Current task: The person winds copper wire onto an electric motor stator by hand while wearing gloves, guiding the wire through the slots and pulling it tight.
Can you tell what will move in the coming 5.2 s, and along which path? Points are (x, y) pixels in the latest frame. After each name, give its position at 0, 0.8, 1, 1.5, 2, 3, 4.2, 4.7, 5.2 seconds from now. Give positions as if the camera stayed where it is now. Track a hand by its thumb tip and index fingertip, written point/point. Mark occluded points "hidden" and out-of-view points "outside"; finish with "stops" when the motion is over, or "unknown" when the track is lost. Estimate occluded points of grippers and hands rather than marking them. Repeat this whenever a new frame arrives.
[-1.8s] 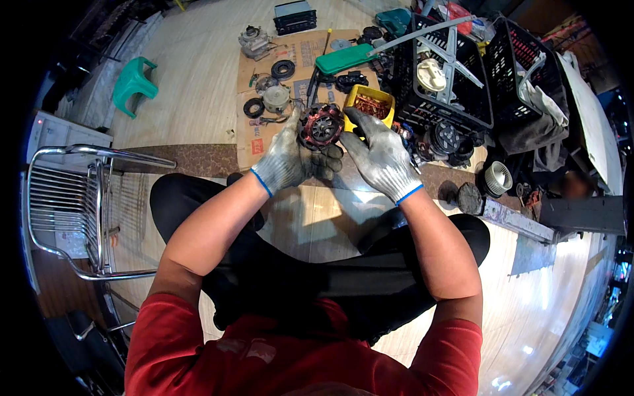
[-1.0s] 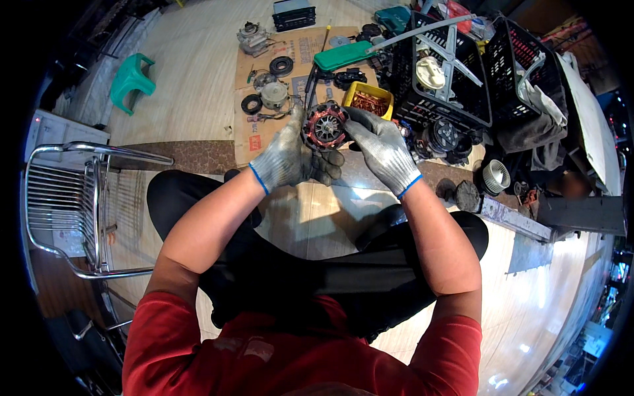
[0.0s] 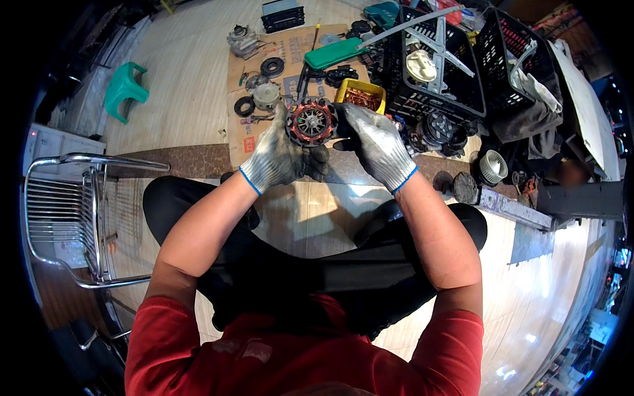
left hand: (275, 101)/(326, 123) (271, 104)/(325, 118) (276, 103)/(327, 122) (276, 103)/(323, 112) (278, 103)/(321, 112) (309, 129)/(316, 98) (289, 98)/(308, 91) (317, 123)/(315, 97) (314, 119)/(316, 104)
right hand: (345, 138)/(340, 107) (323, 137)/(330, 114) (326, 139)/(333, 114) (321, 148)/(332, 113) (326, 144)/(337, 108) (348, 128)/(341, 124) (346, 120)/(335, 123) (344, 124)/(335, 124) (344, 126)/(334, 132)

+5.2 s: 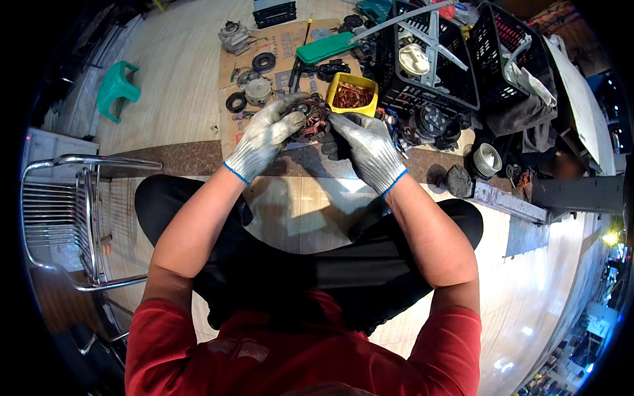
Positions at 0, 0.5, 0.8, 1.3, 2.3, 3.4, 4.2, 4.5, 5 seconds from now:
round motor stator with copper windings: (309, 118) (300, 126) (294, 124) (288, 115) (285, 114) (264, 97) (280, 107) (283, 110) (288, 110)
left hand: (305, 113)/(307, 98) (287, 105)/(304, 110) (277, 101)/(313, 110) (267, 96)/(311, 109) (259, 97)/(303, 107) (250, 86)/(296, 95) (258, 90)/(308, 106) (257, 90)/(308, 106) (262, 92)/(303, 97)
right hand: (335, 119)/(325, 126) (329, 121)/(324, 127) (323, 111)/(317, 120) (333, 108)/(329, 117) (325, 117)/(326, 116) (329, 122)/(323, 114) (326, 120)/(330, 112) stops

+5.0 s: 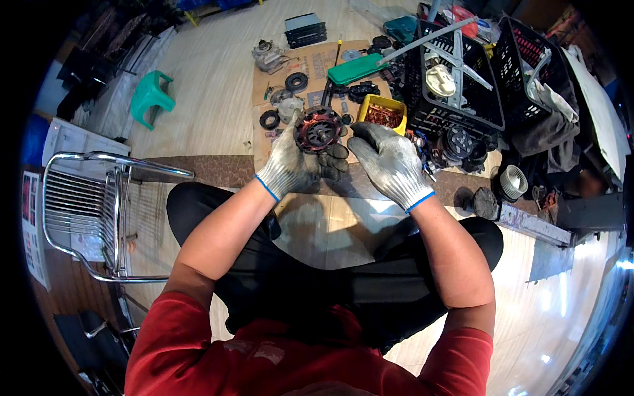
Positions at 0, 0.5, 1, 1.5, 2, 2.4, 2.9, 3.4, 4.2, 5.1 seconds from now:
round motor stator with copper windings: (319, 130) (314, 129) (324, 135) (305, 126) (292, 132) (301, 133) (328, 139) (328, 133) (335, 137) (330, 137)
left hand: (295, 112)/(334, 118) (292, 109)/(338, 121) (301, 112)/(341, 126) (299, 116)/(333, 127) (282, 121)/(306, 119) (285, 115)/(317, 118) (313, 117)/(331, 116) (331, 127)/(325, 106) (314, 127)/(320, 112) (306, 117)/(325, 115)
right hand: (354, 143)/(359, 129) (354, 143)/(358, 129) (353, 144)/(359, 130) (354, 144)/(360, 132) (357, 148)/(359, 142) (360, 152)/(358, 144) (352, 149)/(350, 148) (353, 159)/(350, 151) (358, 148)/(354, 153) (357, 146)/(351, 154)

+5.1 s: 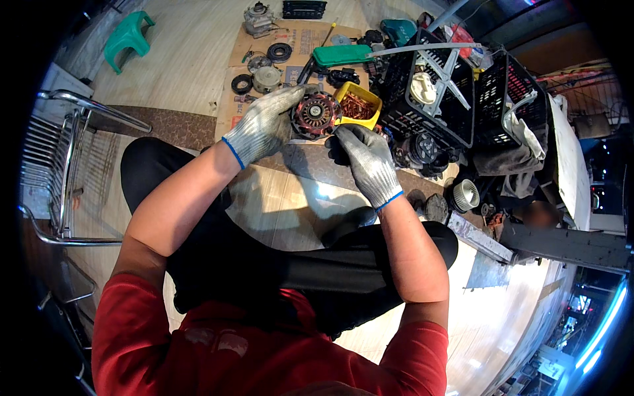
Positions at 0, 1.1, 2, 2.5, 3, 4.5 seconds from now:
round motor stator with copper windings: (316, 115) (314, 115) (282, 86) (275, 86) (268, 69) (302, 64)
yellow-handled pliers: hidden hidden hidden hidden (360, 64) (308, 119)
left hand: (299, 88)/(316, 91) (304, 100)/(315, 94) (266, 74)/(274, 68) (261, 75)/(267, 68) (247, 61)/(258, 52) (285, 57)/(292, 45)
right hand: (342, 130)/(332, 136) (341, 129)/(332, 134) (350, 125)/(361, 131) (338, 132)/(346, 131) (376, 71)/(362, 66) (307, 118)/(297, 117)

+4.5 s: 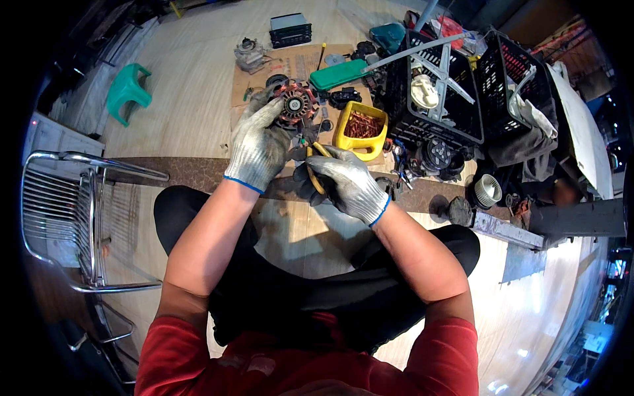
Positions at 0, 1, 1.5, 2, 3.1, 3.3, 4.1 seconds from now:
round motor stator with copper windings: (294, 104) (302, 110) (310, 114) (307, 114) (299, 113) stops
yellow-handled pliers: (312, 158) (320, 161) (324, 164) (319, 152) (318, 163) stops
left hand: (277, 101)/(281, 87) (288, 105)/(290, 88) (298, 112)/(299, 91) (294, 114)/(295, 92) (283, 111)/(287, 90) (285, 112)/(289, 91) (282, 112)/(283, 90)
right hand: (310, 158)/(301, 158) (327, 144)/(315, 161) (330, 143)/(319, 164) (315, 159)/(312, 169) (323, 146)/(307, 167) (325, 145)/(310, 167) (329, 146)/(316, 163)

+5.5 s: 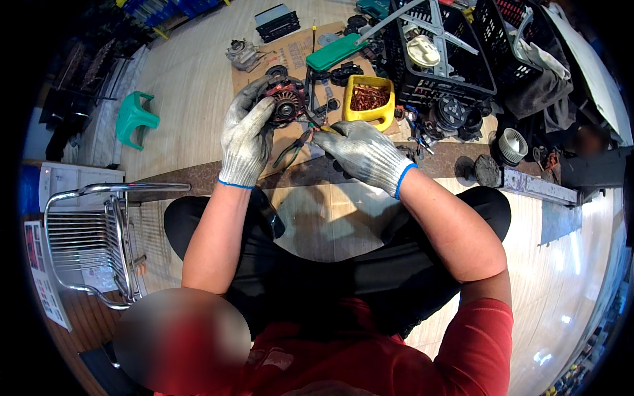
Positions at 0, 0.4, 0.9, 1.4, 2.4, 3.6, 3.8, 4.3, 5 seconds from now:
round motor stator with copper windings: (283, 104) (285, 104) (284, 103) (289, 102) (267, 119) (260, 129) (263, 133) (267, 132) (291, 144)
yellow-handled pliers: (323, 129) (324, 128) (324, 126) (340, 118) (346, 104) hidden hidden hidden hidden
left hand: (270, 99)/(273, 80) (271, 99)/(272, 80) (270, 100)/(273, 80) (270, 96)/(273, 78) (243, 102)/(271, 87) (237, 116)/(251, 100) (239, 117)/(254, 105) (250, 113)/(259, 101) (287, 110)/(300, 100)
right hand: (326, 148)/(329, 142) (335, 149)/(324, 138) (330, 142)/(328, 135) (335, 128)/(359, 124) (347, 115)/(366, 103) (384, 117)/(388, 121) (372, 123)/(379, 122) (350, 103)/(363, 97) (337, 149)/(329, 138)

